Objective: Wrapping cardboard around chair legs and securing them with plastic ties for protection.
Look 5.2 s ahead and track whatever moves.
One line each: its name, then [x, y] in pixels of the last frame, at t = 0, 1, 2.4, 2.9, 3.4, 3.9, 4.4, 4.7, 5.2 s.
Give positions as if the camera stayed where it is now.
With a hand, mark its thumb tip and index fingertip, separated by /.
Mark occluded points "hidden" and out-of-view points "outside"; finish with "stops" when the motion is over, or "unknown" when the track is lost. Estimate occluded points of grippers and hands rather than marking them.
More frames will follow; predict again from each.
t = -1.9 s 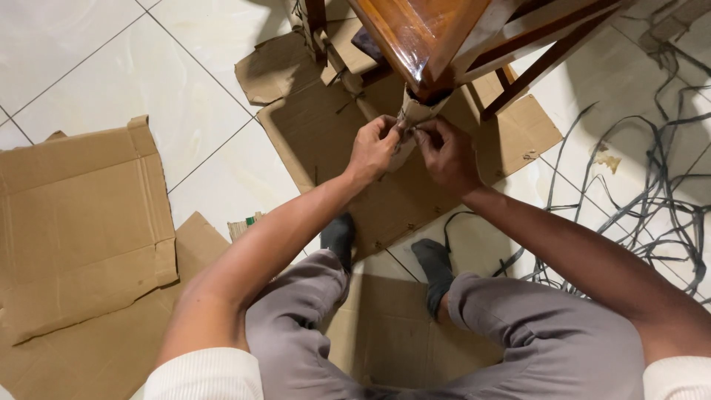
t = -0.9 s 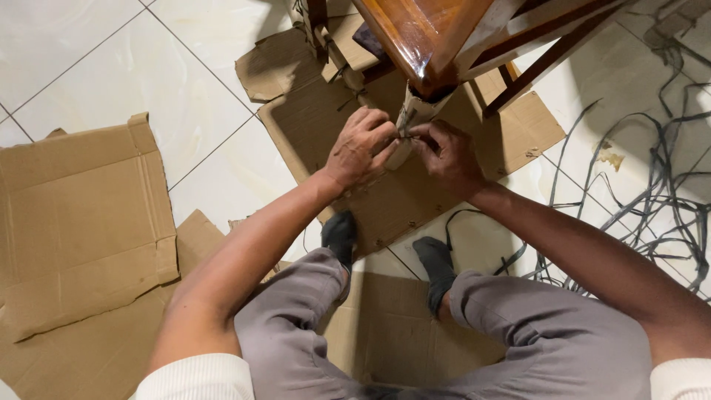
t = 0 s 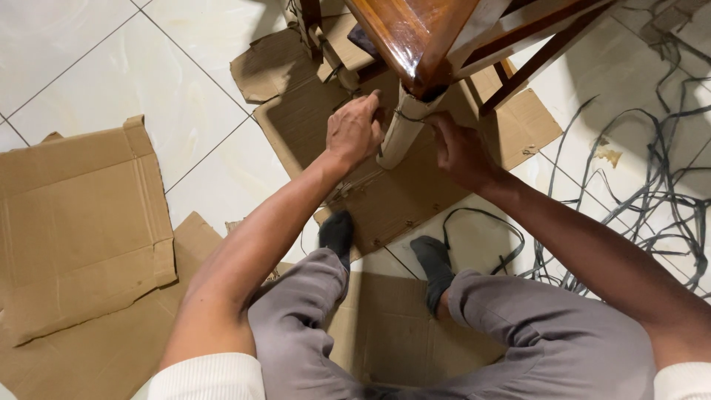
left hand: [373, 121]/[378, 91] [381, 142]/[389, 135] [391, 135]/[397, 112] [393, 131]/[393, 115] [395, 130]/[393, 117] [396, 131]/[400, 112] [402, 124]/[401, 120] [404, 119]/[402, 119] [396, 103]/[391, 102]
right hand: [435, 134]/[429, 117] [437, 126]/[435, 117] [408, 128]/[408, 121] [414, 125]/[416, 117] [415, 125]/[416, 116] [416, 127]/[413, 118] [417, 128]/[408, 126] [413, 131]/[408, 125] [424, 138]/[425, 128]

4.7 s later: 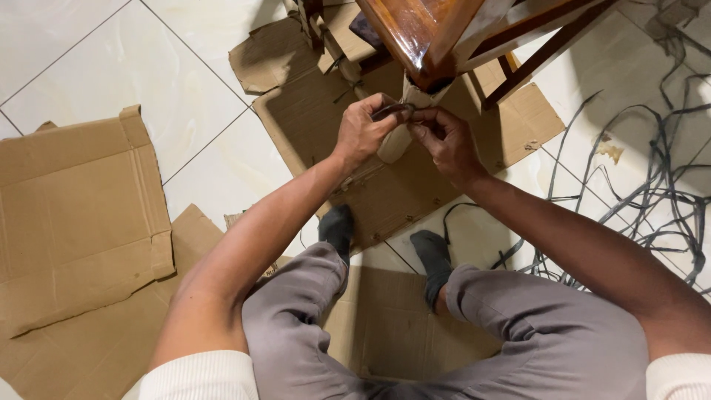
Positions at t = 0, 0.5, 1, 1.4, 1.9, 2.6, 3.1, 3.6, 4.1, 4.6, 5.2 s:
left hand: [404, 114]/[403, 114] [397, 98]/[391, 96] [389, 97]/[385, 91] [388, 101]/[385, 98] [397, 110]/[399, 104] [400, 105]/[395, 100] [375, 119]/[373, 114] [391, 142]/[376, 141] [446, 236]/[441, 222] [452, 235]/[443, 225] [452, 237]/[452, 222]
right hand: [413, 126]/[409, 121] [424, 133]/[425, 123] [425, 138]/[424, 132] [415, 146]/[419, 138] [409, 150]/[416, 145] [417, 165]/[422, 163] [465, 154]/[475, 150] [468, 153]/[482, 153] [500, 179]/[508, 175] [532, 225]/[543, 225] [498, 271]/[497, 271]

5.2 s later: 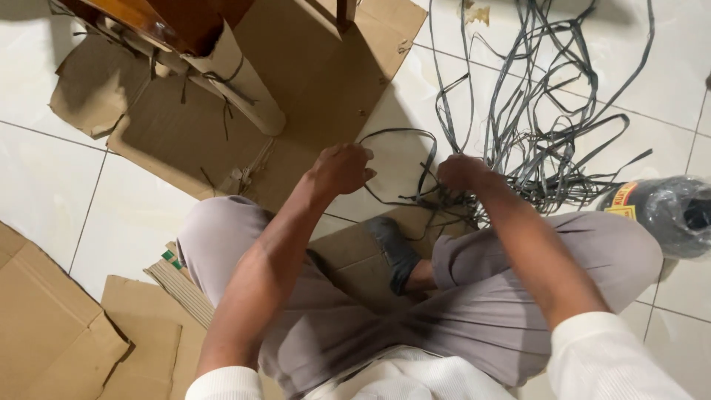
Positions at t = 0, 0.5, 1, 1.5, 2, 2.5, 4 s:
black plastic tie: hidden [432, 173] [399, 137] [360, 109] [315, 85] hidden [291, 148]
left hand: [373, 173]/[369, 158] [372, 172]/[368, 156] [402, 147]/[401, 137] [342, 104]/[343, 105] [227, 111]/[229, 111] [266, 106]/[254, 83] [286, 146]/[279, 143]
right hand: [444, 180]/[445, 179] [431, 164]/[436, 166] [411, 113]/[397, 112] [381, 108]/[375, 114] [368, 68]/[378, 67] [315, 88]/[324, 86] [301, 151]/[305, 147]

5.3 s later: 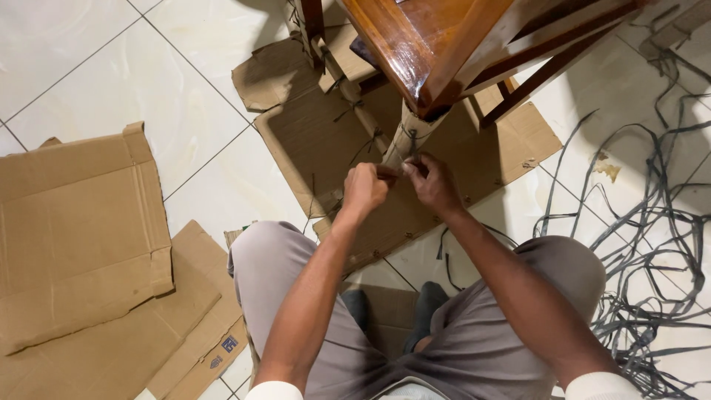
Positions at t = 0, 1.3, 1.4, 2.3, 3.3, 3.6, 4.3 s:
left hand: [387, 179]/[396, 171] [373, 146]/[394, 155] [373, 146]/[396, 156] [391, 167]/[394, 160] [370, 164]/[375, 154] [370, 163]/[369, 147] [375, 166]/[388, 156]
right hand: [405, 164]/[407, 164] [401, 163]/[403, 162] [403, 162]/[403, 163] [401, 167]/[402, 164] [416, 163]/[421, 159] [419, 164]/[421, 160] [413, 172]/[413, 164]

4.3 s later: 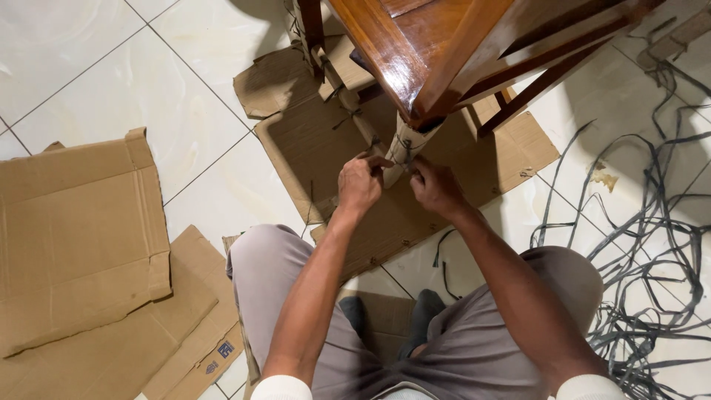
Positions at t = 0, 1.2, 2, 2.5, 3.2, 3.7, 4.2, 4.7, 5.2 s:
left hand: [376, 169]/[390, 160] [375, 181]/[386, 171] [391, 160]/[389, 166] [389, 160]/[388, 166] [389, 162]/[390, 168] [388, 163]/[386, 164] [381, 171]/[389, 161] stops
right hand: [414, 176]/[414, 168] [397, 172]/[395, 164] [400, 170]/[398, 164] [399, 167]/[403, 163] [400, 170]/[398, 163] [398, 172]/[399, 165] [399, 171]/[399, 165] [400, 171]/[399, 165] [402, 171]/[405, 166]

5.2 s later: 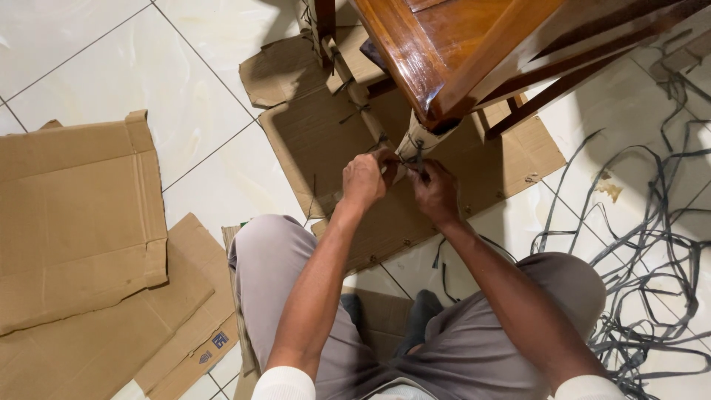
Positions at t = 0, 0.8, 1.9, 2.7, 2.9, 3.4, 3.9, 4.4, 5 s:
black plastic tie: [403, 162] [405, 163] [405, 136] stops
black plastic tie: [489, 239] [489, 239] [489, 239] [489, 239] [492, 214] [480, 212] [469, 213] [461, 208] [467, 211]
left hand: [383, 171]/[387, 156] [393, 157]/[394, 151] [435, 235]/[434, 226] [430, 238]/[430, 230] [431, 239]/[432, 231] [473, 239]/[478, 219] [464, 208]/[466, 212] [412, 169]/[416, 177] [428, 192]/[429, 193]
right hand: [411, 170]/[414, 166] [414, 179]/[416, 175] [537, 241]/[528, 245] [482, 284]/[497, 262] [492, 262]/[494, 257] [503, 229]/[486, 219] [492, 224]/[478, 213] [487, 226]/[484, 231] [440, 206]/[435, 195]

